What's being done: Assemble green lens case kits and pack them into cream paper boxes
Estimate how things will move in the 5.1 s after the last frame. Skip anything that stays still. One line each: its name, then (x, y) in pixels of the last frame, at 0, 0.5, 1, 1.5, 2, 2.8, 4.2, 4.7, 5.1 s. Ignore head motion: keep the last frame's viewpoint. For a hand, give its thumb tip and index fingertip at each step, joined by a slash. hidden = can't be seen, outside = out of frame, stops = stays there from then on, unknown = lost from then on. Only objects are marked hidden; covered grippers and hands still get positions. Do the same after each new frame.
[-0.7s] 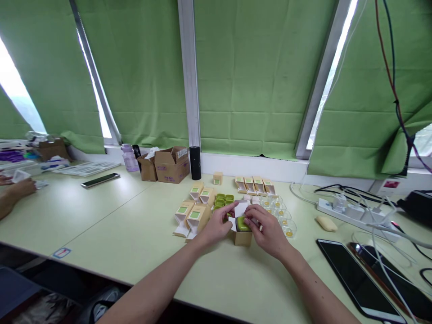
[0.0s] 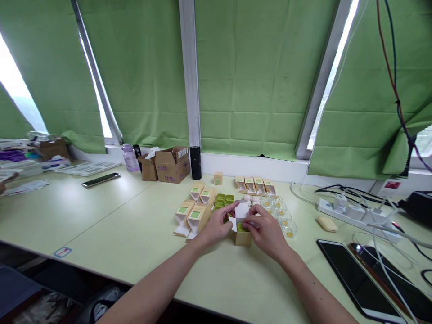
left hand: (230, 226)/(239, 202) (231, 226)/(240, 202) (230, 224)/(240, 202) (236, 222)/(241, 202) (242, 220)/(240, 205) (240, 223)/(239, 205) (242, 224)/(240, 206) (242, 223)/(237, 206) (241, 222)/(241, 217)
right hand: (247, 222)/(244, 227) (247, 222)/(244, 228) (260, 208)/(256, 208) (256, 215)/(254, 208) (256, 219)/(254, 208) (253, 219)/(253, 208) (246, 220)/(250, 210) stops

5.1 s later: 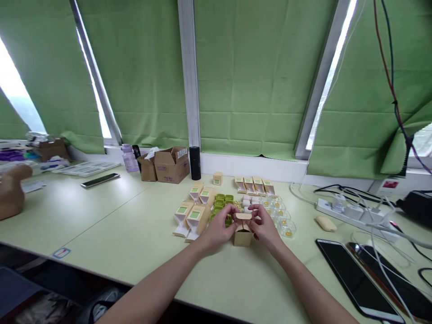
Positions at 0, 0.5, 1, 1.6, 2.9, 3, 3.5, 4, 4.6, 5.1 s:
left hand: (240, 222)/(240, 217) (242, 222)/(240, 220) (237, 224)/(238, 221) (237, 228)/(238, 228) (235, 218)/(238, 220) (234, 215)/(237, 217) (233, 215)/(236, 218) (233, 217)/(235, 223) (234, 218)/(235, 222) (252, 243)/(249, 226)
right hand: (245, 220)/(248, 211) (252, 218)/(251, 219) (252, 226)/(252, 227) (252, 230)/(252, 231) (255, 234)/(248, 225) (256, 234)/(248, 222) (256, 226)/(252, 218) (257, 230)/(250, 219) (262, 220)/(255, 214) (263, 217)/(257, 210)

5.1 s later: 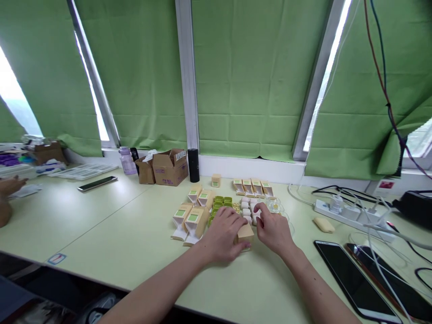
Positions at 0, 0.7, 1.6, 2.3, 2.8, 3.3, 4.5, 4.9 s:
cream paper box: (245, 235) (231, 184) (218, 182) (218, 182) (218, 182) (214, 183) stops
left hand: (251, 246)/(248, 228) (231, 192)/(236, 179) (219, 186)/(218, 180) (213, 191)/(215, 190) (219, 191)/(217, 186) (220, 189)/(221, 189) (219, 229)/(218, 235) (221, 232)/(222, 237)
right hand: (261, 219)/(256, 213) (261, 217)/(256, 209) (256, 219)/(250, 211) (254, 219)/(249, 211) (254, 220)/(248, 212) (248, 228)/(242, 227) (243, 235)/(238, 234) (243, 231)/(239, 223)

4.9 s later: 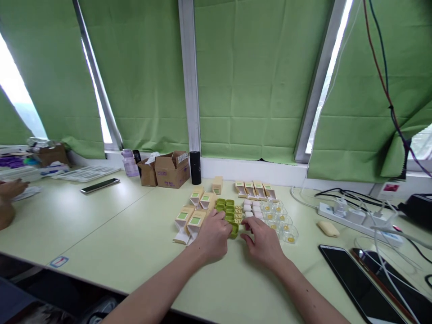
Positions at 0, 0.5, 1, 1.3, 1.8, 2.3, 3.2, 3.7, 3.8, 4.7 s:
green plastic case lid: (233, 230) (242, 221) (241, 219) (239, 217) (239, 218) (240, 219) (229, 211) stops
left hand: (223, 236)/(225, 240) (231, 228)/(237, 222) (234, 226)/(238, 214) (234, 222)/(236, 212) (231, 217)/(232, 228) (232, 218)/(231, 229) (230, 219)/(228, 203) stops
right hand: (247, 234)/(242, 227) (246, 229)/(245, 213) (247, 226)/(249, 210) (246, 228)/(245, 211) (243, 227)/(240, 209) (242, 227)/(240, 213) (249, 229)/(240, 223) (246, 234)/(240, 232) (245, 233)/(240, 232) (248, 219)/(244, 218)

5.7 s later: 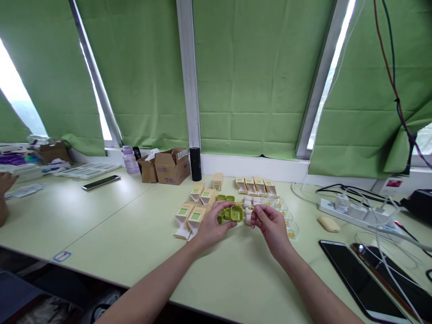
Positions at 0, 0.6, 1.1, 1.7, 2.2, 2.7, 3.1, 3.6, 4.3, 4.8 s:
green plastic case lid: (236, 213) (238, 217) (238, 219) (238, 222) (238, 222) (238, 222) (239, 218) stops
small yellow ring handle: (252, 208) (244, 217) (241, 219) hidden hidden hidden hidden (235, 214) stops
left hand: (236, 223)/(236, 207) (238, 227)/(239, 209) (241, 229)/(241, 211) (242, 231)/(243, 213) (243, 233)/(244, 214) (243, 233)/(244, 214) (239, 227)/(240, 208) (234, 218)/(235, 209) (237, 217)/(235, 220) (238, 216)/(234, 220)
right hand: (255, 207)/(253, 210) (246, 219)/(244, 215) (247, 221)/(239, 219) (247, 220)/(242, 221) (245, 221)/(242, 225) (244, 223)/(240, 224) (246, 227)/(240, 209) (247, 223)/(242, 208) (245, 225)/(242, 212) (245, 224)/(241, 211)

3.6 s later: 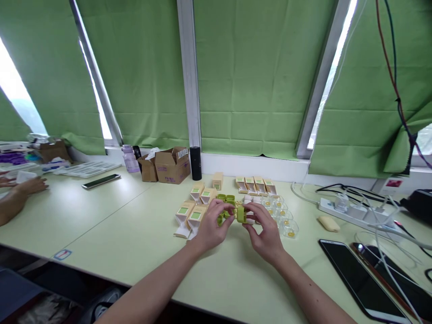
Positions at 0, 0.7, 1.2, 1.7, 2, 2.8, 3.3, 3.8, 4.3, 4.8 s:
left hand: (234, 217)/(235, 209) (237, 216)/(235, 219) (238, 216)/(235, 219) (237, 214)/(234, 218) (235, 214)/(233, 218) (228, 208)/(229, 206) (237, 223)/(237, 203) stops
right hand: (248, 222)/(243, 207) (246, 224)/(242, 211) (245, 223)/(241, 210) (245, 223)/(242, 210) (245, 222)/(242, 210) (247, 221)/(244, 207) (248, 221)/(243, 206) (247, 224)/(239, 214) stops

